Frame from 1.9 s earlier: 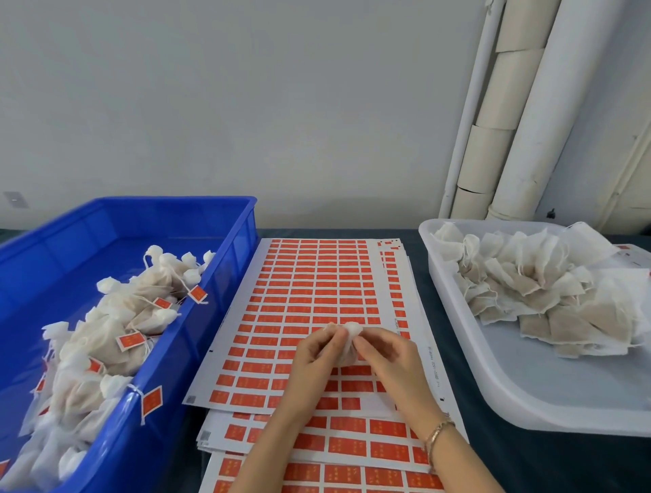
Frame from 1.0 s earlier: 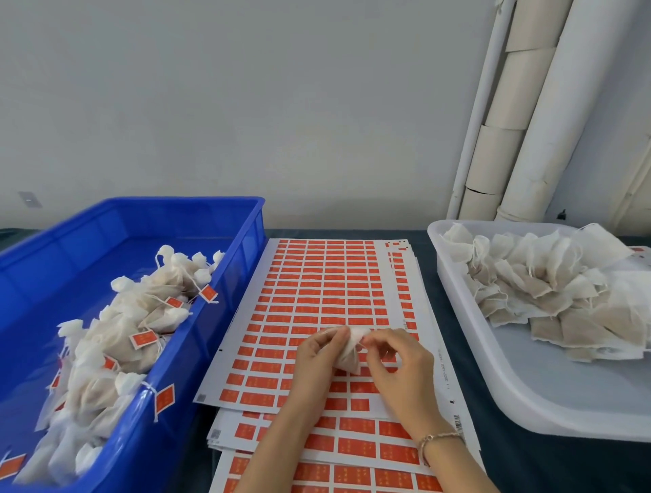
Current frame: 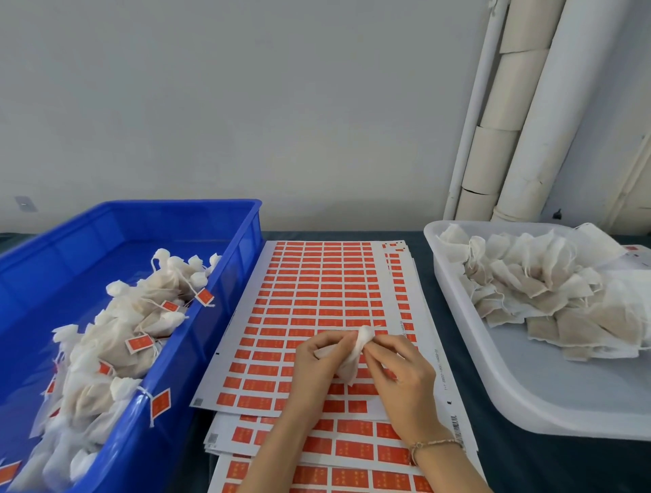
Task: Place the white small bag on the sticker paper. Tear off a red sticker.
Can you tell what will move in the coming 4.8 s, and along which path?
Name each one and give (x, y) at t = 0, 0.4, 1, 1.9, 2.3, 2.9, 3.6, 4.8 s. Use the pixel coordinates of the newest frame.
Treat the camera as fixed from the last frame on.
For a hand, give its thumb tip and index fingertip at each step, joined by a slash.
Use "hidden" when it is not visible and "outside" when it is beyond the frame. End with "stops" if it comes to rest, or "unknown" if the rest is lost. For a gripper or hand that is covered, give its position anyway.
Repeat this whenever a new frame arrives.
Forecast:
small white drawstring bag: (353, 355) (355, 359) (354, 369) (351, 369) (352, 372) (336, 363) (350, 369) (312, 354)
red sticker: hidden hidden hidden (391, 390) (391, 390) (387, 375) (383, 373) (347, 342)
red sticker: hidden hidden hidden (388, 374) (388, 374) (386, 362) stops
left hand: (356, 334)/(362, 334) (357, 343)/(362, 351) (365, 338)/(369, 331) (363, 338)/(367, 334) (354, 336)/(370, 334) (367, 342)/(373, 338) (396, 374)/(390, 359) (344, 329)/(344, 332)
right hand: (362, 360)/(364, 341) (359, 356)/(361, 342) (364, 348)/(366, 336) (384, 334)/(385, 325) (394, 356)/(395, 327) (389, 370)/(399, 347) (398, 366)/(404, 349) (397, 361)/(409, 336)

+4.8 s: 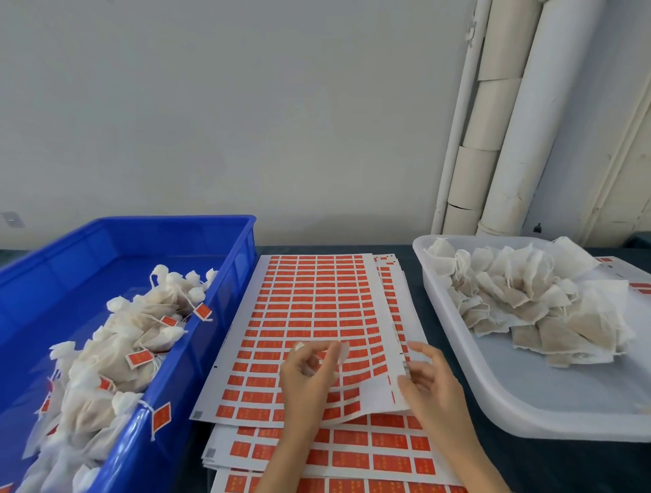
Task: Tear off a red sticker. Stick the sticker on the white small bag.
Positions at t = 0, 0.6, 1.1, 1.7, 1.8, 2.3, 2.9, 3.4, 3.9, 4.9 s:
small white drawstring bag: (308, 366) (327, 372) (332, 380) (337, 379) (337, 380) (339, 381) (338, 381) (336, 380) (334, 381) (339, 387)
red sticker: (342, 353) (353, 352) (390, 330) (400, 321) (401, 321) (379, 336) (363, 355) (362, 356) (356, 351) (363, 356)
left hand: (338, 340)/(338, 343) (337, 338)/(351, 339) (320, 338)/(349, 343) (350, 350)/(354, 352) (353, 353)/(352, 355) (363, 358)/(364, 359) (361, 357)/(363, 357) (357, 354)/(357, 356) (351, 351)/(351, 353) (360, 355)/(363, 361)
right hand: (389, 371)/(400, 346) (354, 349)/(356, 350) (382, 337)/(352, 365) (394, 329)/(354, 362) (396, 328)/(355, 360) (382, 340)/(382, 335) (366, 356)/(365, 347) (367, 356)/(365, 347) (360, 358)/(364, 345) (366, 354)/(367, 348)

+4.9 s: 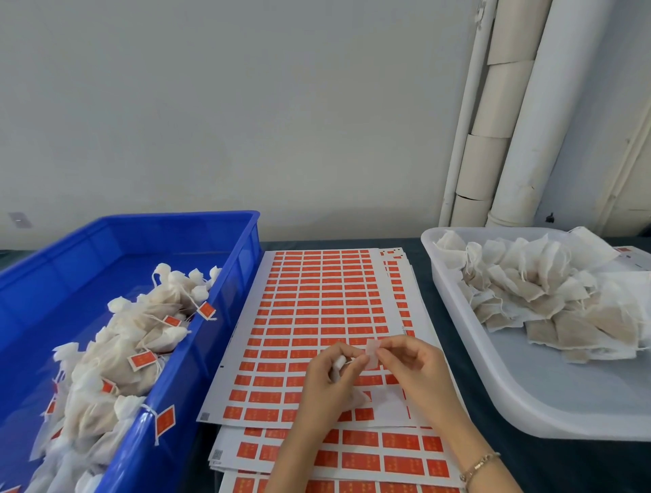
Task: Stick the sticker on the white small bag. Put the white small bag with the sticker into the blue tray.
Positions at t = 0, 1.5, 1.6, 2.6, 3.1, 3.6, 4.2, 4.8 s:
small white drawstring bag: (348, 386) (345, 390) (347, 391) (350, 380) (336, 357) (189, 231) (218, 261) hidden
left hand: (368, 354)/(373, 359) (355, 347)/(363, 364) (357, 349)/(364, 364) (346, 350)/(346, 329) (337, 342)/(343, 332) (181, 223)/(184, 223) (212, 241)/(225, 238) (474, 261)/(481, 260)
right hand: (375, 352)/(376, 345) (378, 357)/(369, 353) (378, 350)/(375, 343) (378, 348)/(379, 342) (334, 355)/(333, 343) (187, 223)/(189, 237) (223, 262)/(219, 271) (509, 266)/(503, 268)

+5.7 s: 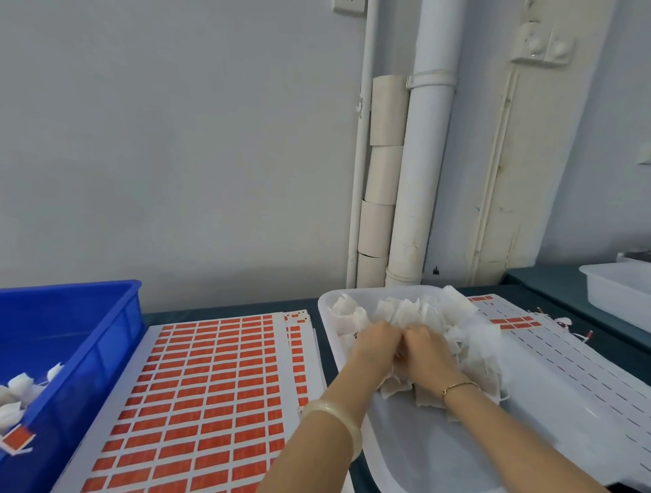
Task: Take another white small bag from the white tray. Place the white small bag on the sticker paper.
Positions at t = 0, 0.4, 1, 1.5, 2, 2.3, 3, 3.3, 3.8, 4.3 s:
small white drawstring bag: (403, 354) (389, 343) (247, 427) outside (200, 486) outside outside outside (211, 476) (202, 465)
left hand: (380, 344)/(383, 343) (377, 318)/(382, 321) (208, 401)/(232, 407) (226, 462)/(231, 463) (197, 450)/(197, 439) (231, 468)/(228, 467) (226, 480)/(235, 476) (243, 472)/(243, 471) (208, 460)/(228, 465) (216, 471)/(216, 442)
right hand: (396, 350)/(400, 354) (390, 330)/(385, 330) (259, 395)/(253, 388) (263, 426)/(266, 416) (234, 454)/(237, 443) (240, 457)/(237, 451) (275, 430)/(279, 418) (296, 422)/(301, 411) (286, 428)/(290, 422) (217, 481)/(212, 487)

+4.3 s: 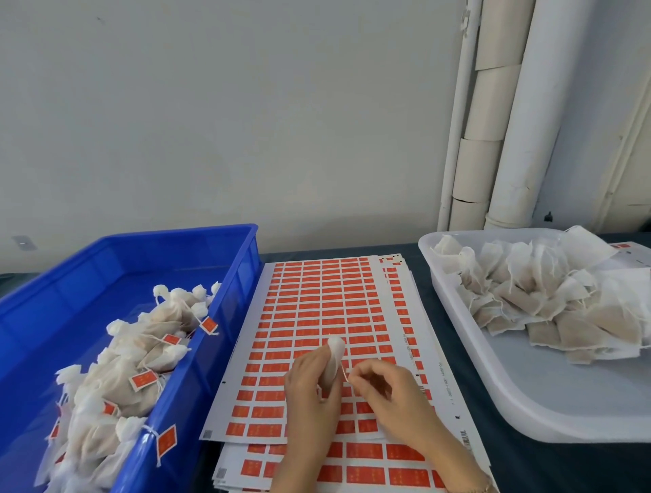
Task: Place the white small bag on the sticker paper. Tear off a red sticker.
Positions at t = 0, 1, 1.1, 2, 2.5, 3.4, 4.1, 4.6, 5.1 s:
small white drawstring bag: (334, 363) (350, 379) (350, 379) (349, 383) (349, 383) (354, 388) (343, 400) (344, 395) (342, 394)
left hand: (343, 370)/(342, 348) (353, 366)/(354, 366) (352, 365)/(352, 368) (350, 363)/(354, 361) (348, 362)/(350, 355) (355, 365)/(362, 366) (344, 356)/(363, 363) (365, 369)/(366, 388) (367, 370)/(368, 373)
right hand: (347, 376)/(345, 379) (354, 367)/(358, 358) (357, 365)/(361, 355) (355, 386)/(354, 370) (356, 389)/(355, 368) (361, 388)/(362, 366) (368, 366)/(370, 364) (380, 360)/(388, 345) (396, 365)/(414, 340)

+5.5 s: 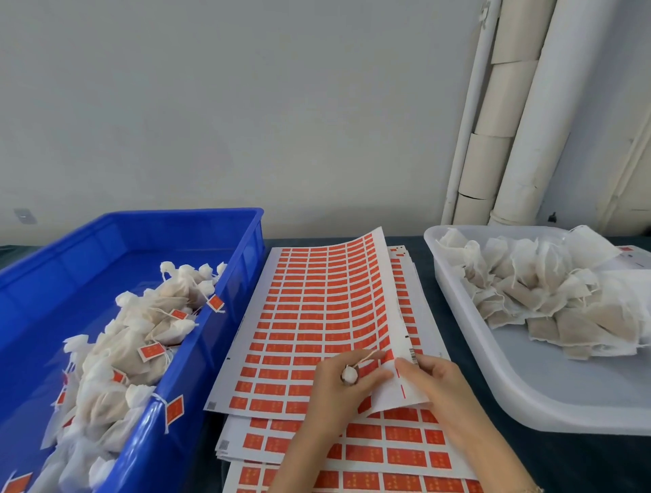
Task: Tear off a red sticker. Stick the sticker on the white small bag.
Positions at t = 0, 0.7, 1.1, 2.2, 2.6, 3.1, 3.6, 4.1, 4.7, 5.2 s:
red sticker: (388, 367) (384, 369) (369, 358) (403, 333) (405, 342) (402, 345) (405, 344) (417, 328) (389, 351) (382, 361)
left hand: (389, 364)/(385, 347) (388, 364)/(393, 366) (368, 350)/(373, 349) (370, 347)/(369, 341) (375, 354)/(375, 348) (378, 356)/(381, 351) (350, 343)/(355, 345) (378, 358)/(380, 359) (386, 367)/(389, 363) (377, 359)/(378, 358)
right hand: (394, 358)/(393, 359) (396, 362)/(389, 368) (397, 362)/(395, 367) (378, 340)/(374, 345) (393, 330)/(369, 331) (391, 335)/(365, 333) (397, 334)/(373, 329) (424, 322)/(420, 317) (389, 349)/(389, 334) (382, 355)/(382, 339)

